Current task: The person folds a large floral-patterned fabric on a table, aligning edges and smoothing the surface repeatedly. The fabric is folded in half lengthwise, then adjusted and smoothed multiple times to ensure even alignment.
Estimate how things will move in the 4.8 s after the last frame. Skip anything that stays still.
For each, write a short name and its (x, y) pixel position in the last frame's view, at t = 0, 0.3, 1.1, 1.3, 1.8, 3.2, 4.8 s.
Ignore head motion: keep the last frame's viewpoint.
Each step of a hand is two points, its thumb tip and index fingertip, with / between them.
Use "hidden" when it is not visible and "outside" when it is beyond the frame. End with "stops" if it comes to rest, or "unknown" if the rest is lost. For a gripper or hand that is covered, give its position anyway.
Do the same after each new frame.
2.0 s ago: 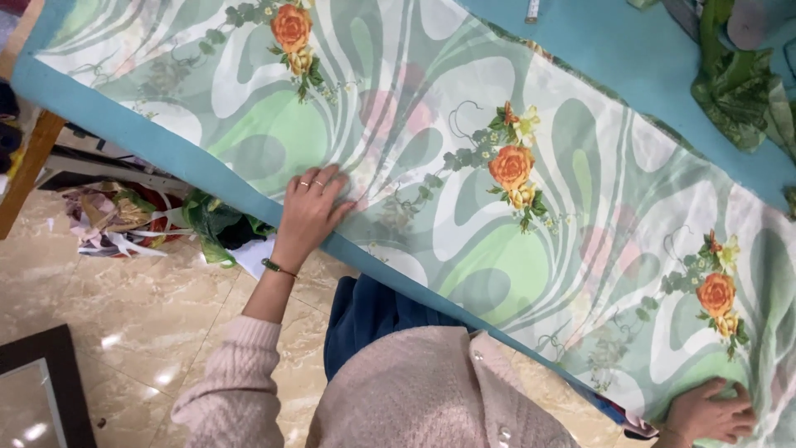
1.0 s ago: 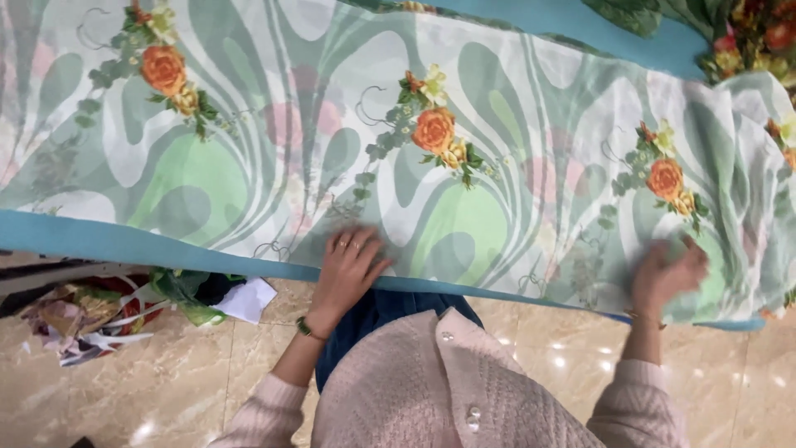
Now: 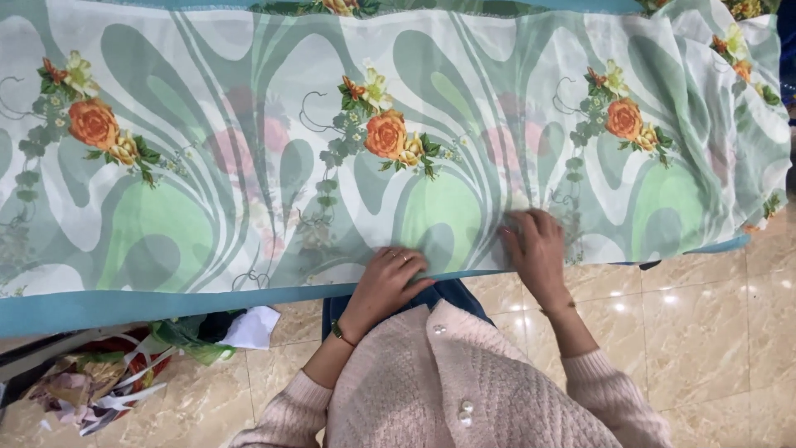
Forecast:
light green swirl-patterned floral fabric: (386, 147) (383, 146) (354, 162) (369, 152) (366, 154) (478, 145) (497, 142)
left hand: (435, 280)/(424, 271) (425, 264)/(416, 244) (319, 246)/(291, 230) (315, 248)/(284, 230) (316, 247)/(288, 229) (625, 168)/(614, 132) (712, 244)/(743, 207)
right hand: (501, 230)/(510, 215) (454, 221)/(456, 203) (477, 231)/(481, 211) (481, 227)/(484, 209) (492, 221)/(495, 210) (786, 36)/outside outside

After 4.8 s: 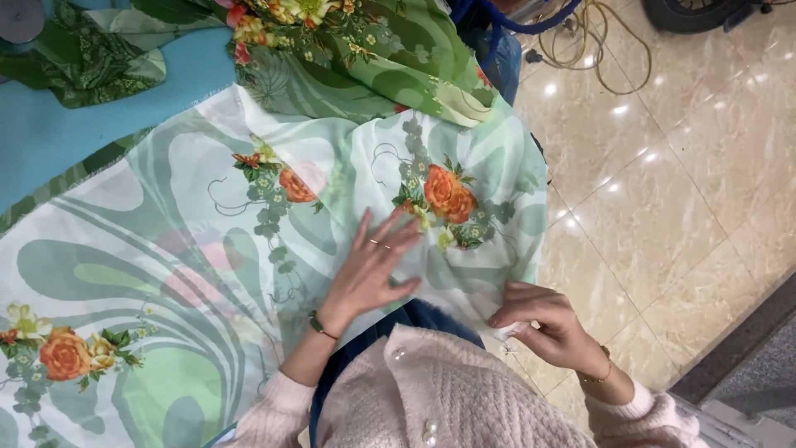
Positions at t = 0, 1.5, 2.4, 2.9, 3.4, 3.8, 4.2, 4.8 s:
light green swirl-patterned floral fabric: (199, 274) (157, 317) (122, 336) (96, 348) (14, 381) stops
dark green floral fabric: (361, 50) (361, 50) (361, 50) (361, 50) (331, 34) (326, 28) (323, 19) (287, 43)
left hand: (423, 281)/(425, 233) (338, 258)/(306, 230) (246, 181)/(220, 156) (173, 176)/(157, 160) (85, 181)/(63, 168) (57, 172)/(51, 178) (23, 166)/(23, 174) (75, 186)/(55, 178)

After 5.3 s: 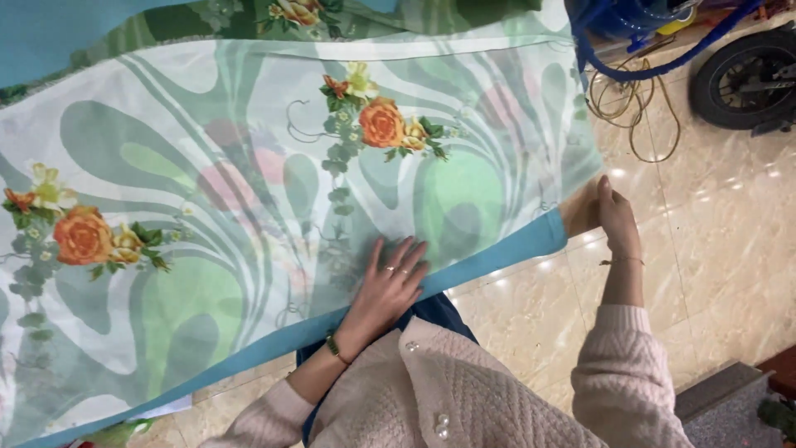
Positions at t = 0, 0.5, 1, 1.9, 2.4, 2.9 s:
light green swirl-patterned floral fabric: (187, 218) (205, 225) (198, 229) (173, 237) (125, 271) (161, 240)
left hand: (421, 283)/(425, 263) (450, 251)/(447, 254) (441, 258)/(444, 257) (237, 374)/(220, 371) outside outside
right hand: (603, 173)/(602, 190) (639, 141)/(627, 135) (695, 147)/(697, 130) (631, 184)/(631, 180) (597, 204)/(590, 203) (542, 257)/(552, 276)

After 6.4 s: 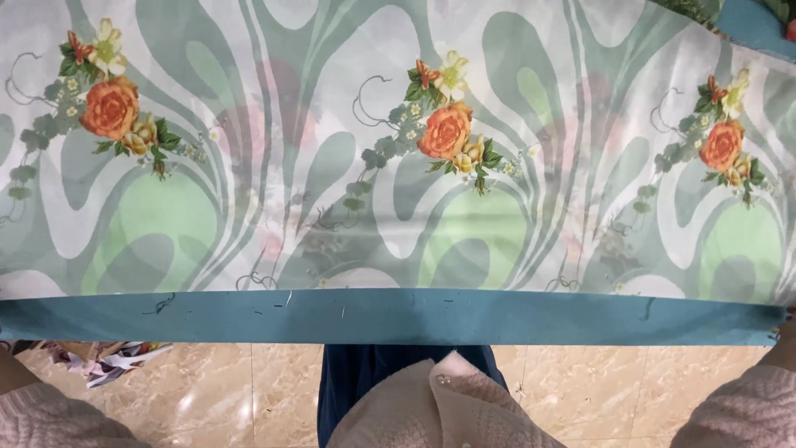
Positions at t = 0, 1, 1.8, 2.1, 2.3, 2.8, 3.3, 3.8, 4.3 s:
light green swirl-patterned floral fabric: (410, 149) (318, 153) (93, 207) (73, 184) (47, 181) (21, 190) (3, 199) outside (60, 142)
left hand: (67, 266)/(24, 230) outside outside outside outside outside outside outside (35, 236)/outside

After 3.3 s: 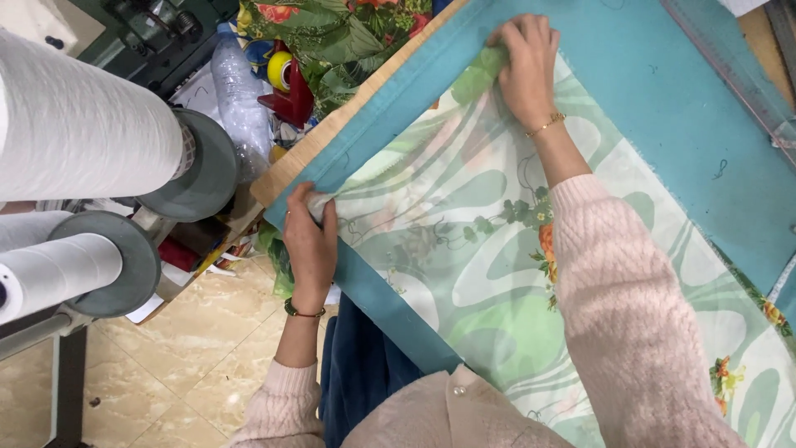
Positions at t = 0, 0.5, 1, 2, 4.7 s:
light green swirl-patterned floral fabric: (522, 274) (530, 265) (613, 294) (636, 318) (531, 240)
left hand: (329, 203)/(312, 185) (346, 197)/(333, 180) (450, 265)/(440, 241) (397, 116)/(382, 115) (448, 88)/(447, 48)
right hand: (522, 69)/(493, 44) (504, 66)/(521, 13) (482, 192)/(503, 168) (521, 247)/(543, 227) outside

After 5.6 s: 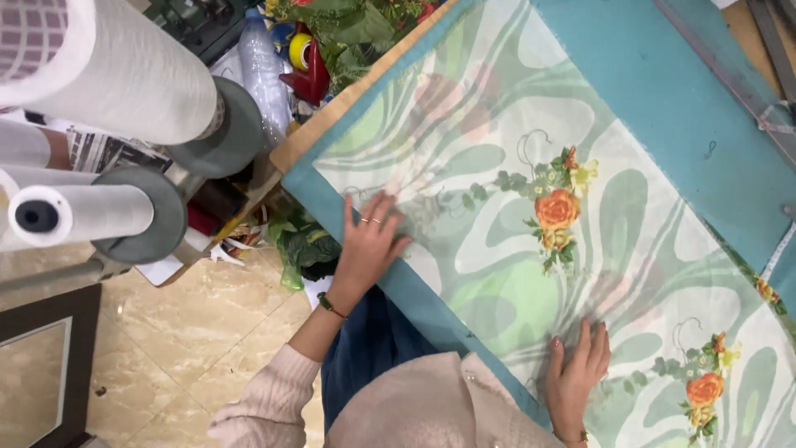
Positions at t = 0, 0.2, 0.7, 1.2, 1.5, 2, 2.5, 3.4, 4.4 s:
light green swirl-patterned floral fabric: (603, 286) (614, 293) (641, 338) (674, 362) (676, 361) (663, 355) (684, 366) (668, 354) (678, 382)
white measuring tape: (781, 246) (781, 246) (781, 246) (781, 246) (781, 246) (781, 246) (781, 246) hidden outside
left hand: (411, 235)/(396, 220) (406, 242)/(393, 234) (499, 316)/(497, 296) (585, 419)/(598, 402) (606, 433)/(622, 407) outside/(569, 440) outside outside/(663, 428) (542, 350)/(525, 335)
right hand: (558, 342)/(584, 321) (569, 363)/(595, 343) outside outside outside outside (740, 385)/(740, 376) unknown

